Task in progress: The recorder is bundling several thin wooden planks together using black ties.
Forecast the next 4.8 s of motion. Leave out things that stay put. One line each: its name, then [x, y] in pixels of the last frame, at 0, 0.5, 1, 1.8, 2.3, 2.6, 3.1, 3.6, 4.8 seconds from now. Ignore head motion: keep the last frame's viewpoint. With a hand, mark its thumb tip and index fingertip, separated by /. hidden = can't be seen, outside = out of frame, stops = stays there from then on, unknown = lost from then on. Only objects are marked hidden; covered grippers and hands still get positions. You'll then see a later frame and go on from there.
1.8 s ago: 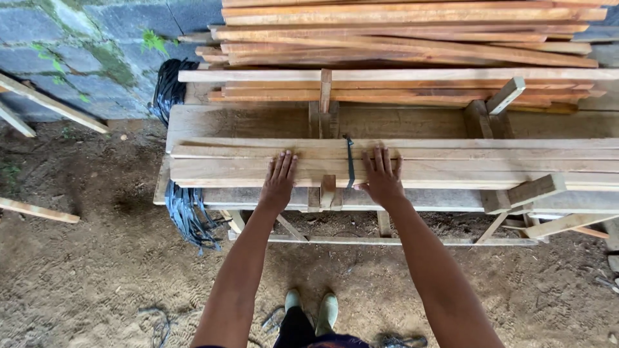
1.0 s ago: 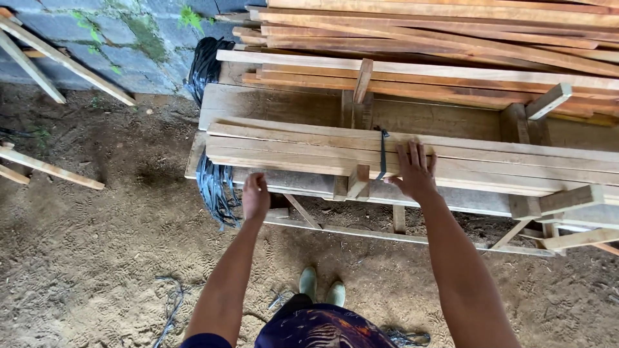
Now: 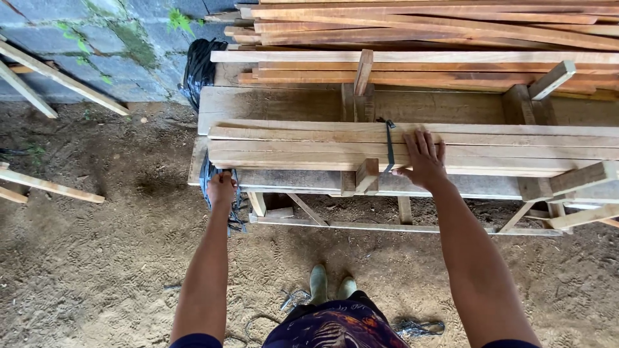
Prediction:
black plastic tie strip: [226, 177] [228, 195] [261, 188] [423, 206] [457, 184] [471, 161] [517, 147] [512, 131] [504, 136]
left hand: [228, 175]/[231, 176] [223, 192]/[231, 195] [269, 192]/[279, 199] [413, 202]/[414, 208] [440, 180]/[442, 180] [469, 164]/[467, 162] [476, 163]/[460, 153] [469, 193]/[469, 144] [456, 193]/[470, 147]
right hand: [397, 171]/[405, 132] [397, 170]/[405, 132] [396, 169]/[406, 130] [436, 209]/[425, 207] [503, 190]/[500, 170] [475, 174]/[469, 158] [518, 150]/[516, 151] [507, 130]/[508, 134] [500, 135]/[500, 138]

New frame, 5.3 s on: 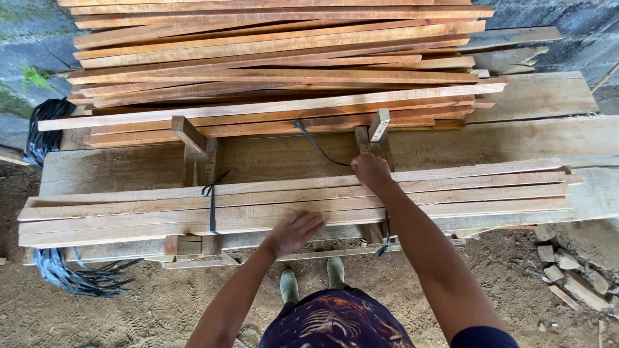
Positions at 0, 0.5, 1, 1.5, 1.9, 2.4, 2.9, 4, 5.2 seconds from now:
black plastic tie strip: [364, 166] [365, 172] [368, 175] [369, 178] [362, 174] [357, 188] [371, 188] [357, 177] [354, 159]
left hand: [311, 236]/[326, 222] [338, 237]/[340, 225] [351, 226]/[351, 220] [348, 227]/[353, 220] [354, 229]/[358, 225] [353, 236]/[361, 230] [353, 242]/[368, 226] [356, 177]/[363, 173] [355, 156]/[353, 155]
right hand: [356, 168]/[353, 169] [355, 168]/[352, 169] [354, 165]/[356, 172] [351, 163]/[351, 163] [355, 170]/[350, 167] [359, 202]/[356, 198] [378, 190]/[369, 191] [363, 172]/[358, 170] [361, 153]/[358, 150]

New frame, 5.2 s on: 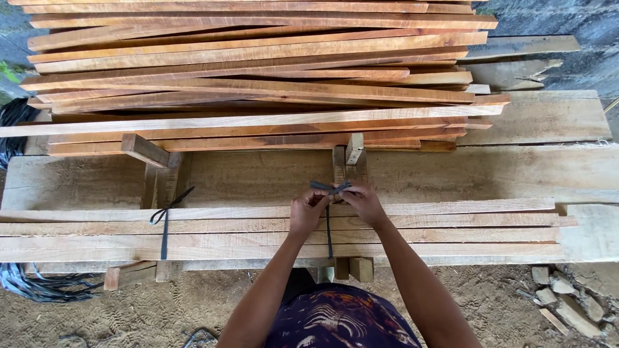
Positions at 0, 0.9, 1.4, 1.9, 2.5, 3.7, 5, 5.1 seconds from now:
black plastic tie strip: [329, 198] [329, 211] [331, 211] [332, 207] [327, 205] [331, 201] [326, 209] [325, 210]
left hand: [330, 195]/[329, 193] [331, 201]/[327, 197] [326, 201]/[319, 197] [328, 194]/[329, 205] [315, 201]/[311, 213] [317, 198]/[319, 195] [316, 210]/[318, 223] [316, 212]/[318, 227]
right hand: [337, 193]/[333, 190] [337, 199]/[339, 207] [338, 202]/[331, 197] [342, 202]/[331, 196] [343, 194]/[342, 191] [328, 167]/[331, 173] [334, 157]/[328, 174] [327, 160]/[323, 175]

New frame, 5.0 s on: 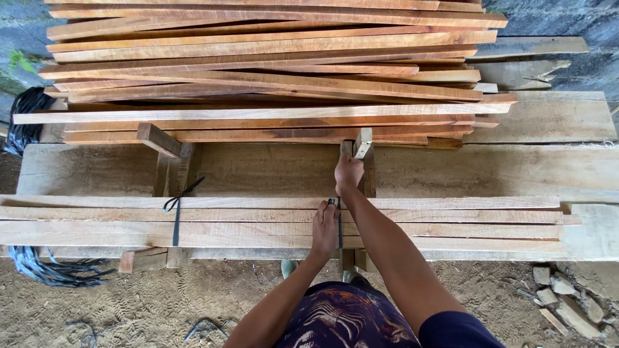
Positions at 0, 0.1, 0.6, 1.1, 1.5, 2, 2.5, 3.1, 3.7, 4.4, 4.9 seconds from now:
left hand: [331, 204]/[333, 216] [331, 206]/[332, 220] [331, 215]/[339, 224] [329, 214]/[342, 217] [325, 189]/[337, 196] [331, 197]/[338, 210] [337, 204]/[344, 213] [340, 179]/[349, 191] [339, 205]/[342, 219] [336, 205]/[344, 213] [332, 191]/[335, 206]
right hand: [346, 153]/[340, 170] [339, 156]/[336, 170] [322, 174]/[323, 186] [325, 167]/[324, 179] [345, 167]/[339, 175] [343, 156]/[344, 166] [318, 180]/[323, 189] [348, 152]/[349, 170] [340, 159]/[343, 175] [318, 175]/[321, 187] [364, 160]/[360, 174]

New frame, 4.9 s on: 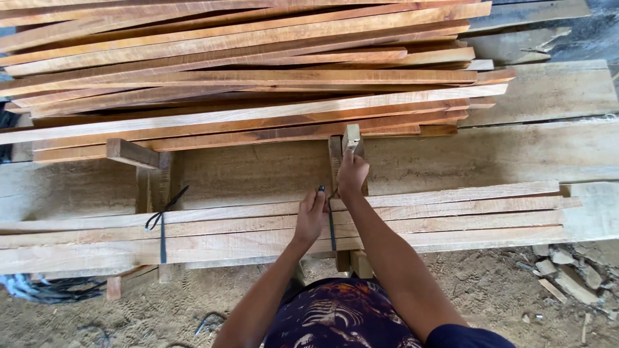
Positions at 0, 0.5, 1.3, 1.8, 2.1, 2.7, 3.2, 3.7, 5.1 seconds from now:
left hand: [319, 190]/[323, 204] [323, 208]/[332, 221] [322, 200]/[328, 212] [321, 172]/[325, 181] [317, 168]/[325, 179] [330, 188]/[326, 200] [339, 187]/[335, 194] [338, 202]/[335, 195] [333, 201]/[327, 191]
right hand: [352, 153]/[349, 169] [312, 172]/[321, 185] [322, 157]/[326, 172] [344, 199]/[343, 205] [338, 211]/[331, 201] [336, 216]/[328, 201] [358, 205]/[348, 195] [345, 192]/[343, 175] [339, 204]/[333, 194]

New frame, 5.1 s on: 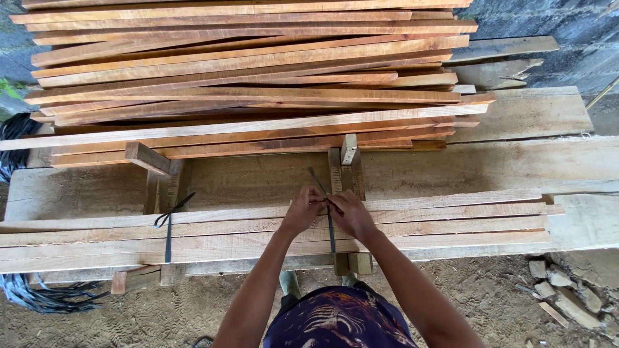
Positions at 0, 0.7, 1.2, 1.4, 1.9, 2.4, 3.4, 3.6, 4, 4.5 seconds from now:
left hand: [326, 204]/[321, 196] [326, 203]/[314, 203] [325, 208]/[322, 204] [324, 208]/[325, 205] [331, 211]/[326, 207] [328, 208]/[324, 207] [327, 217]/[320, 218] [332, 213]/[322, 212] [328, 211]/[321, 212] [328, 213]/[323, 219]
right hand: [331, 208]/[326, 197] [330, 202]/[327, 199] [332, 208]/[330, 207] [332, 209]/[332, 209] [331, 209]/[333, 211] [332, 212]/[330, 210] [339, 199]/[337, 199] [338, 201]/[338, 198] [326, 205]/[327, 205] [333, 180]/[332, 190]

